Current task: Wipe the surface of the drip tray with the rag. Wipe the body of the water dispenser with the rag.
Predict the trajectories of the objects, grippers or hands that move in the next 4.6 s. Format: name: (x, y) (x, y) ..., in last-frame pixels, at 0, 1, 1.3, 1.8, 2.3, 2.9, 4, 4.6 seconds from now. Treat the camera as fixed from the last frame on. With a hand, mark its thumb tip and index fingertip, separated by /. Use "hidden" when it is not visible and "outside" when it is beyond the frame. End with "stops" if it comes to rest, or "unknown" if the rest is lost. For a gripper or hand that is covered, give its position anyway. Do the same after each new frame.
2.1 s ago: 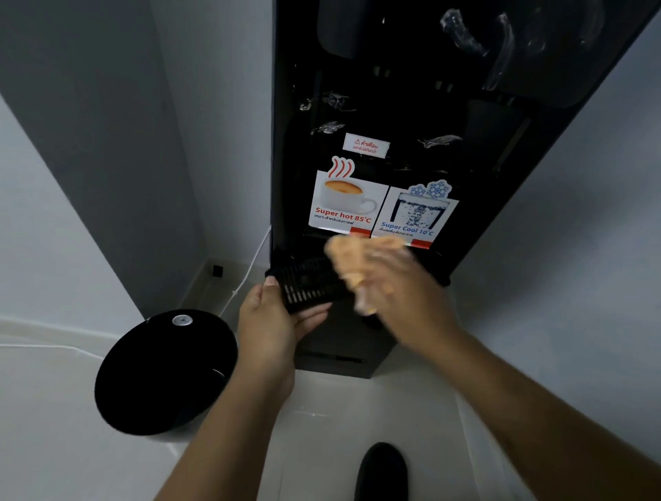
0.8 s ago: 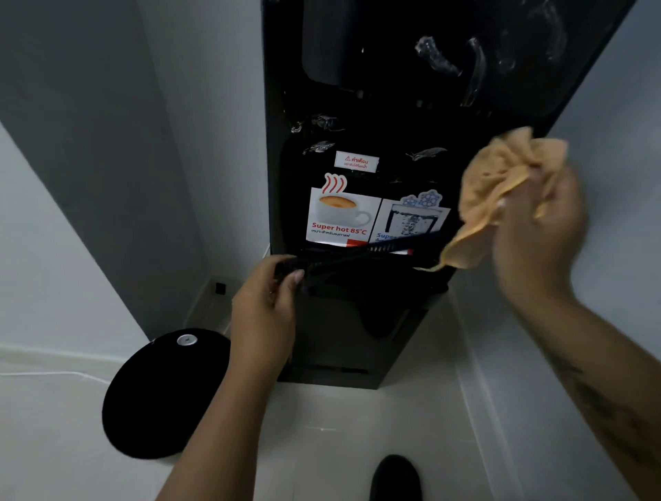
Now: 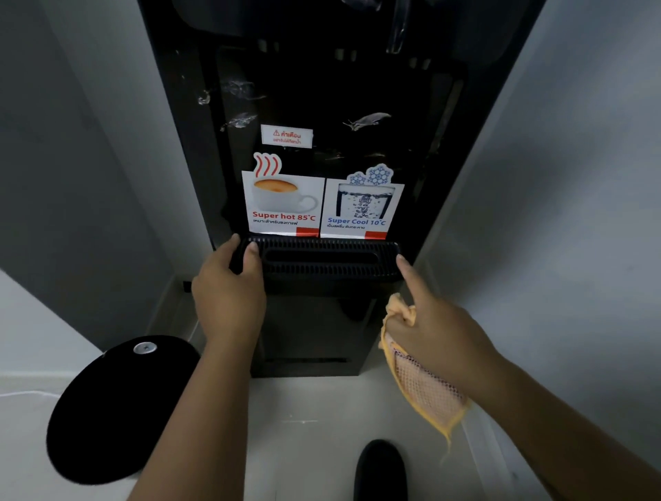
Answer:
orange cleaning rag: (418, 372) (297, 240) (316, 258) (353, 259) (386, 256) (358, 260) hidden outside
black slotted drip tray grille: (321, 257) (302, 257) (302, 257) (302, 257) (302, 257) (302, 257) hidden hidden
left hand: (246, 242)/(233, 230) (218, 267)/(255, 258) (211, 269)/(256, 266) (237, 258)/(263, 263) (237, 258)/(263, 261) (234, 266)/(259, 266) unknown
right hand: (391, 310)/(398, 246) (270, 254)/(263, 243) (315, 277)/(303, 253) (357, 271)/(346, 253) (388, 274)/(380, 254) (341, 286)/(321, 268) unknown

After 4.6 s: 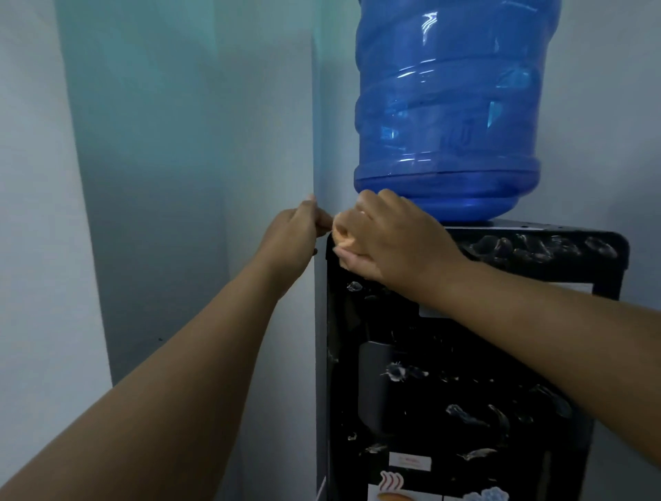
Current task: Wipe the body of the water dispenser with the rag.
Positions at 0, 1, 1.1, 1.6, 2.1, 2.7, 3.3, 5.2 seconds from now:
orange cleaning rag: (344, 233) (370, 233) (378, 234) (449, 239) (561, 242) (518, 234) (547, 239) (472, 291)
left hand: (308, 197)/(338, 231) (367, 176)/(376, 221) (375, 170)/(383, 220) (384, 197)/(356, 215) (377, 197)/(363, 219) (365, 193)/(362, 217) (375, 186)/(359, 214) (386, 206)/(368, 209)
right hand: (340, 245)/(350, 227) (368, 228)/(386, 223) (386, 228)/(403, 222) (455, 234)/(468, 233) (559, 235)/(575, 237) (519, 231)/(533, 232) (540, 237)/(534, 234) (484, 323)/(446, 302)

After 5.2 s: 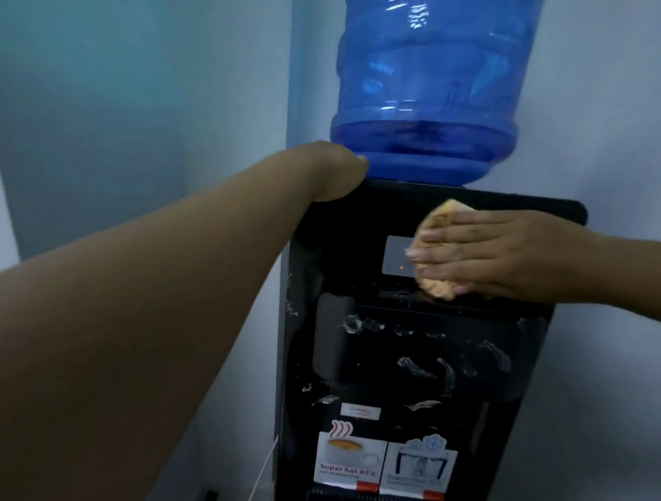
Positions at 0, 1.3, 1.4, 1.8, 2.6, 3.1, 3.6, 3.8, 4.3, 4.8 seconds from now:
orange cleaning rag: (439, 249) (410, 296) (464, 302) (398, 303) (400, 306) (392, 321) (420, 304) (378, 316) (357, 296) (327, 300)
left hand: (361, 153)/(342, 159) (356, 147)/(322, 166) (359, 144)/(323, 163) (358, 146)/(325, 163) (362, 145)/(331, 163) (356, 144)/(322, 156) (360, 144)/(328, 154) (359, 144)/(325, 157) (359, 148)/(332, 171) (352, 147)/(338, 180)
right hand: (447, 282)/(411, 259) (350, 305)/(342, 280) (423, 313)/(412, 289) (341, 300)/(345, 290) (346, 353)/(358, 331) (351, 320)/(371, 277) (394, 303)/(386, 288) (367, 324)/(357, 292) (333, 306)/(335, 291) (280, 324)/(304, 334)

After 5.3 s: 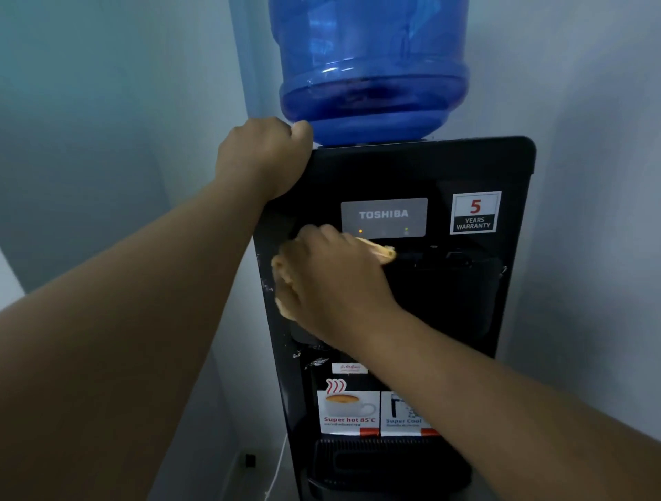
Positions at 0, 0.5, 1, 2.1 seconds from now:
orange cleaning rag: (315, 267) (376, 255) (442, 274) (488, 311)
left hand: (297, 121)/(288, 158) (296, 122)/(284, 154) (300, 114)/(289, 155) (351, 224)/(333, 233)
right hand: (289, 274)/(303, 272) (358, 245)/(344, 231) (442, 254)/(438, 252) (470, 309)/(478, 274)

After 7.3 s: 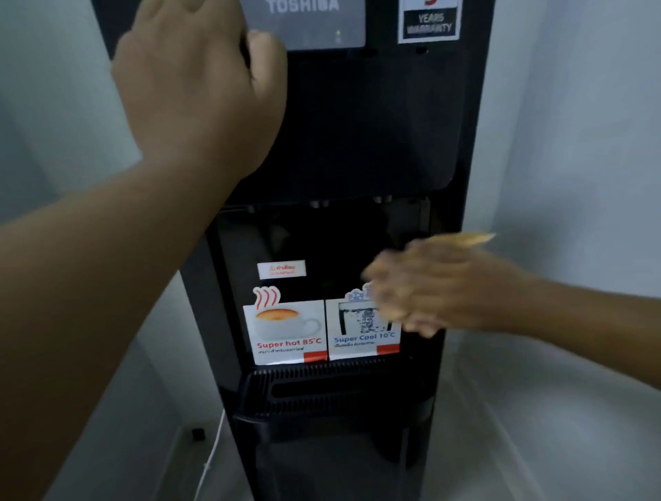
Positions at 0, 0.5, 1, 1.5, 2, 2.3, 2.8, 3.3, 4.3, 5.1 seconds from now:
orange cleaning rag: hidden hidden hidden (401, 330) (491, 333) (611, 157) (185, 495) outside (110, 133) (143, 223)

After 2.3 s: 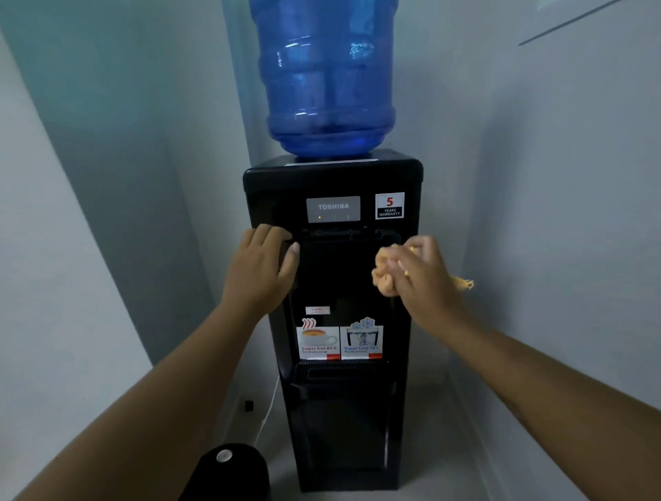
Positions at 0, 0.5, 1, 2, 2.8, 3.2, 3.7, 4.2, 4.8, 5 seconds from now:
orange cleaning rag: (393, 272) (308, 326) (251, 280) (260, 237) (265, 269) (266, 269) (259, 245) (251, 188) (261, 270) (268, 288)
left hand: (294, 245)/(288, 241) (284, 305)/(292, 310) (231, 267)/(234, 265) (264, 225)/(261, 233) (272, 261)/(268, 266) (271, 259)/(269, 262) (255, 232)/(263, 241) (232, 169)/(247, 179) (253, 259)/(261, 267) (256, 271)/(262, 280)
right hand: (390, 260)/(385, 255) (306, 295)/(298, 301) (301, 238)/(306, 243) (324, 211)/(340, 221) (326, 216)/(339, 224) (326, 221)/(340, 226) (326, 225)/(339, 230) stops

